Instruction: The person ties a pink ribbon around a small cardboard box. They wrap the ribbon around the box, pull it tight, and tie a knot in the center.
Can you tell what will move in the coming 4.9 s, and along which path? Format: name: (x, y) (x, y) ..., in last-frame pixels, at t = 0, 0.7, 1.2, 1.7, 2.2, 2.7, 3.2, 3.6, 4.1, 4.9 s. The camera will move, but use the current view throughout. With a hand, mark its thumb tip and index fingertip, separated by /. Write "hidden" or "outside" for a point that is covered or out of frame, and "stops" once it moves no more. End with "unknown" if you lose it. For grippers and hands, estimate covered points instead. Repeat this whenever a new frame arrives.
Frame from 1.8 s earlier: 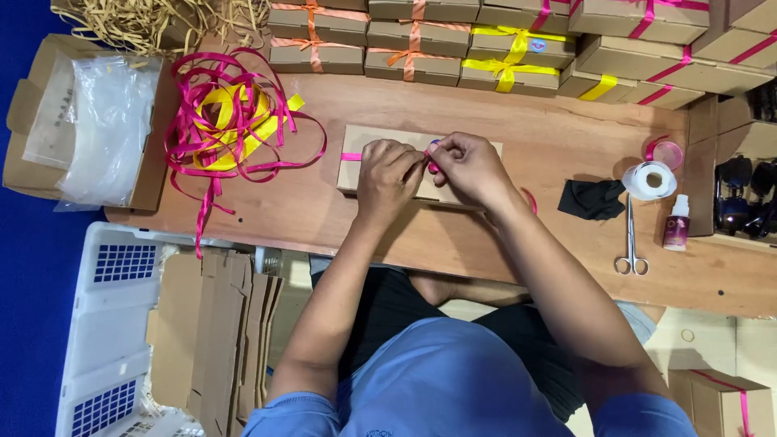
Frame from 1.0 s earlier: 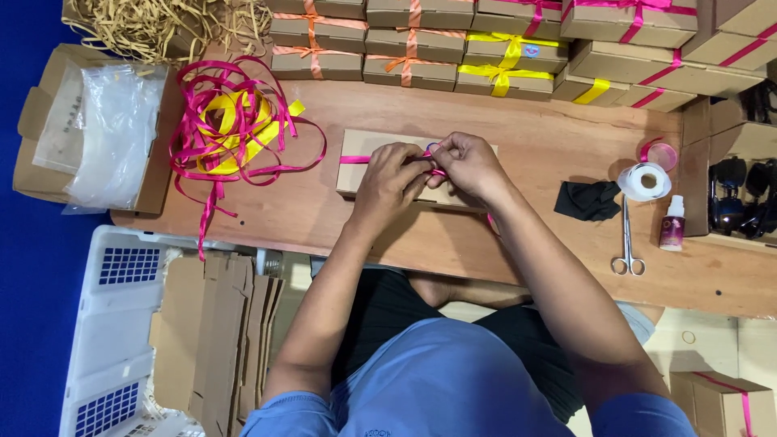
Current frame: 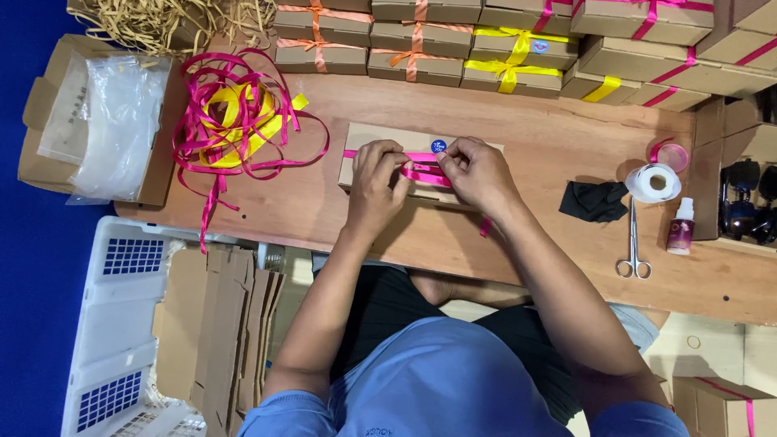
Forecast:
small cardboard box with blue sticker: (421, 166) (425, 166) (427, 165) (435, 160) (439, 160) (440, 163) (442, 166) (443, 168) (442, 171) (450, 172)
pink satin ribbon: (424, 168) (422, 164) (420, 161) (429, 151) (433, 156) (427, 156) (430, 156) (430, 163) (432, 163) (439, 170)
left hand: (407, 166)/(406, 165) (402, 168)/(396, 165) (393, 148)/(388, 147) (399, 83)/(392, 92) (417, 54)/(415, 58) (422, 62)/(425, 63) (406, 123)/(412, 103) (422, 181)/(429, 163) (428, 189)/(431, 166) (430, 191)/(434, 169)
right hand: (447, 165)/(446, 166) (450, 171)/(450, 169) (449, 167)/(452, 169) (449, 169)/(454, 167) (438, 179)/(445, 178) (424, 184)/(427, 182) (422, 184)/(427, 186) (434, 189)/(437, 188) (433, 192)/(435, 190) (440, 193)/(444, 191)

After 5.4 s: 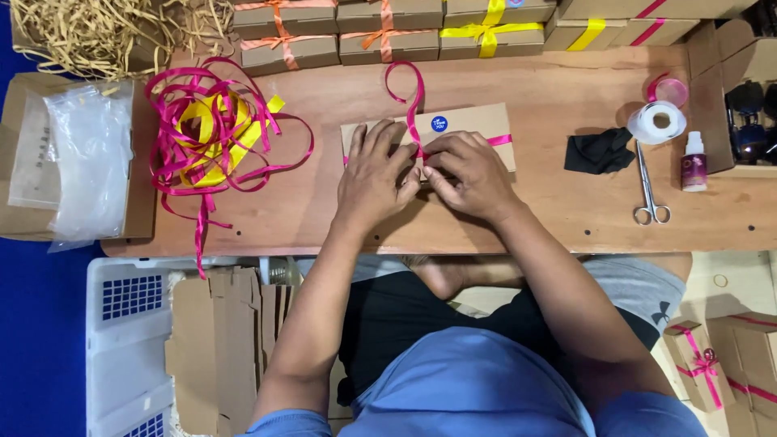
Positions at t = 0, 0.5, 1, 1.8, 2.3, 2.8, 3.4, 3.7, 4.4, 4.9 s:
small cardboard box with blue sticker: (429, 148) (426, 149) (423, 150) (416, 154) (418, 155) (418, 153) (419, 154) (416, 154) (418, 156) (425, 128)
pink satin ribbon: (419, 151) (419, 149) (417, 149) (407, 149) (414, 156) (413, 150) (414, 154) (413, 154) (413, 154) (413, 134)
left hand: (418, 171)/(414, 149) (416, 174)/(413, 147) (424, 173)/(412, 148) (415, 160)/(405, 154) (410, 159)/(408, 155) (406, 156)/(409, 149) (410, 164)/(414, 160) (410, 169)/(412, 164) (402, 197)/(411, 164) (405, 180)/(408, 143)
right hand: (426, 168)/(429, 167) (431, 158)/(434, 159) (423, 161)/(428, 160) (425, 172)/(420, 152) (423, 122)/(410, 110) (422, 111)/(419, 109) (414, 109)/(421, 108) (415, 109)/(419, 102) (424, 101)/(425, 90) (436, 148)/(433, 142)

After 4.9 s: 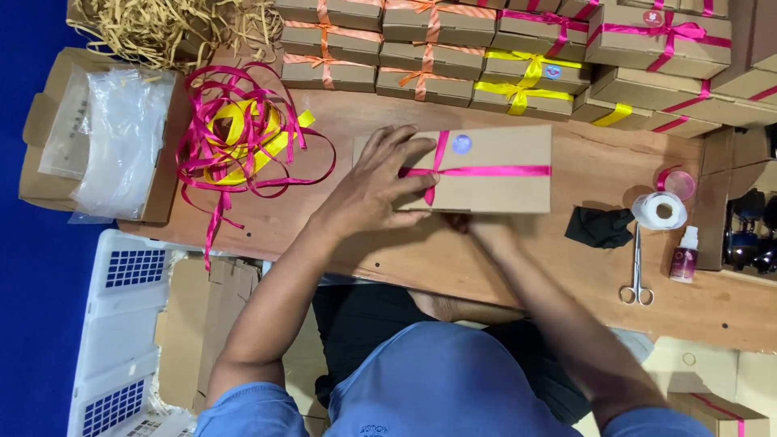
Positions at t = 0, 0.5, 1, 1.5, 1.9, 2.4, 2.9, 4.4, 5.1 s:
small cardboard box with blue sticker: (453, 170) (449, 187) (447, 190) (448, 189) (450, 196) stops
pink satin ribbon: (439, 171) (446, 186) (446, 189) (447, 187) (448, 190) (449, 190) stops
left hand: (425, 214)/(435, 182) (425, 224)/(438, 197) (442, 215)/(441, 199) (442, 192)/(441, 193) (445, 198)/(443, 195) (445, 200)/(445, 196) (446, 199)/(447, 194) (446, 208)/(443, 203) (439, 226)/(429, 193)
right hand: (458, 187)/(456, 180) (452, 252)/(446, 246) (463, 222)/(448, 210) (459, 210)/(455, 201) (446, 227)/(443, 224) (456, 244)/(455, 241) (479, 228)/(477, 223) (460, 200)/(468, 191) (461, 191)/(465, 190)

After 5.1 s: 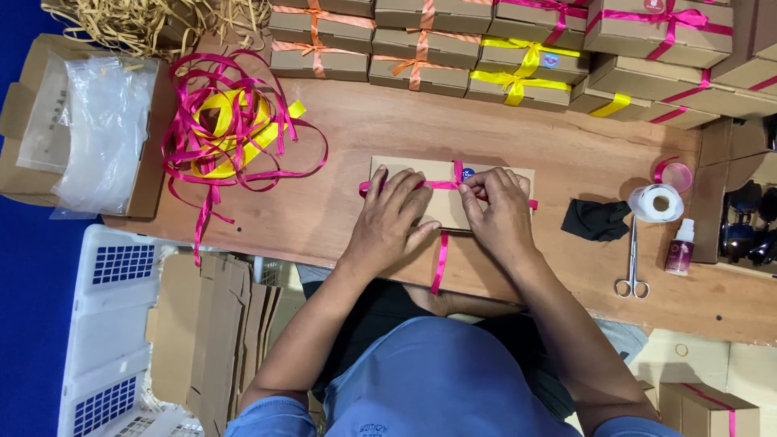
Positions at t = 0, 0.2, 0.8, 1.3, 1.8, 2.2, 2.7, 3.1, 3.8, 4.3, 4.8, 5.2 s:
small cardboard box with blue sticker: (452, 194) (451, 194) (450, 195) (450, 196) (449, 196) (450, 195) (450, 195) (450, 195) (448, 189) (445, 129) (422, 141) (430, 141)
pink satin ribbon: (456, 185) (457, 185) (460, 188) (451, 189) (439, 191) (439, 248) (504, 151) (512, 154) (513, 139) (439, 194) (434, 196) (480, 192)
left hand: (440, 222)/(431, 189) (437, 224)/(426, 191) (438, 233)/(423, 193) (437, 234)/(423, 193) (433, 235)/(421, 190) (365, 186)/(370, 173) (308, 166)/(319, 161) (306, 166)/(315, 160) (297, 167)/(310, 163) (288, 166)/(312, 170) (338, 149)/(337, 173) (351, 145)/(345, 167)
right hand: (462, 187)/(466, 186) (463, 187)/(467, 186) (481, 187)/(483, 175) (548, 169)/(548, 150) (453, 195)/(453, 192) (419, 185)/(418, 167) (550, 181)/(567, 143) (537, 183)/(542, 176) (476, 234)/(489, 156) (478, 195)/(506, 115) (450, 191)/(461, 119) (411, 224)/(403, 199)

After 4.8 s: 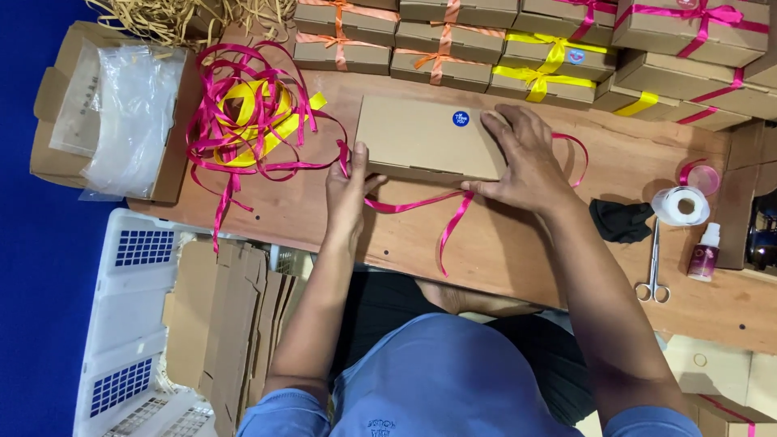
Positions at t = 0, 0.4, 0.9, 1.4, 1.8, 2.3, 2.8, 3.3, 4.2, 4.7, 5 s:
small cardboard box with blue sticker: (443, 138) (451, 138) (475, 129) (472, 125) (465, 128) (459, 125) (457, 131) (460, 145) (477, 135) stops
pink satin ribbon: (452, 194) (500, 191) (499, 200) (532, 204) (516, 194) (593, 193) (572, 241) (550, 236) (548, 234) (583, 252) (528, 219)
left hand: (359, 143)/(356, 166) (372, 139)/(365, 161) (383, 140)/(378, 160) (374, 141)/(374, 146) (372, 136)/(373, 140) (366, 138)/(377, 144) (368, 140)/(376, 142) (369, 152)/(369, 147) (330, 170)/(367, 177) (334, 157)/(361, 158) (351, 159)/(359, 155)
right hand: (468, 190)/(483, 117) (427, 221)/(421, 195) (409, 219)/(405, 185) (453, 225)/(449, 203) (525, 202)/(529, 192) (709, 202)/(726, 207) (595, 260)/(610, 203) (497, 205)/(512, 131) (418, 229)/(415, 223) (489, 234)/(489, 220) (543, 226)/(542, 223)

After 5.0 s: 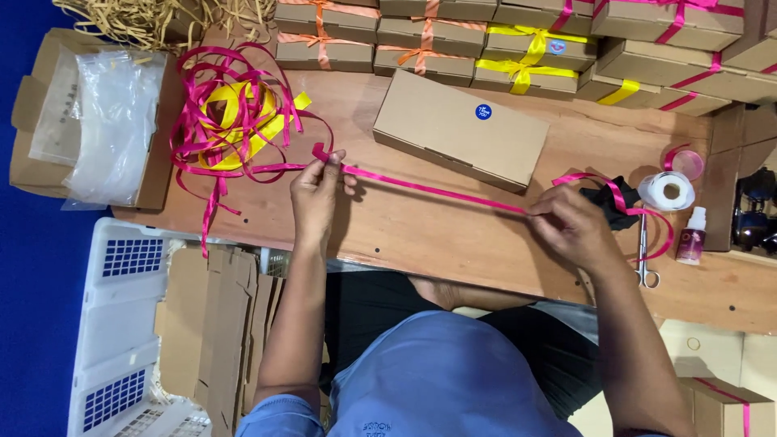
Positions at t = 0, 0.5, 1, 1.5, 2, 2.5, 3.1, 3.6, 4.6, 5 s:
small cardboard box with blue sticker: (460, 129) (460, 129) (462, 125) (467, 178) (462, 179) (462, 179) (462, 179) (462, 172) (470, 169) (472, 170)
pink satin ribbon: (516, 210) (530, 203) (524, 204) (369, 175) (556, 207) (563, 210) (571, 191) (578, 166) (561, 156) (563, 153)
left hand: (335, 157)/(344, 153) (354, 169)/(351, 164) (350, 168)/(344, 156) (348, 165)/(335, 150) (349, 160)/(335, 148) (347, 160)/(333, 149) (352, 153)/(343, 156) (388, 150)/(381, 151) (414, 151)/(413, 151) (371, 138)/(366, 144)
right hand: (531, 217)/(530, 214) (559, 212)/(553, 199) (497, 184)/(515, 109) (515, 231)/(530, 152) (562, 214)/(563, 202) (575, 218)/(579, 209) (591, 191)/(587, 182) (536, 184)/(547, 166) (532, 175)/(530, 160) (525, 179)/(538, 157)

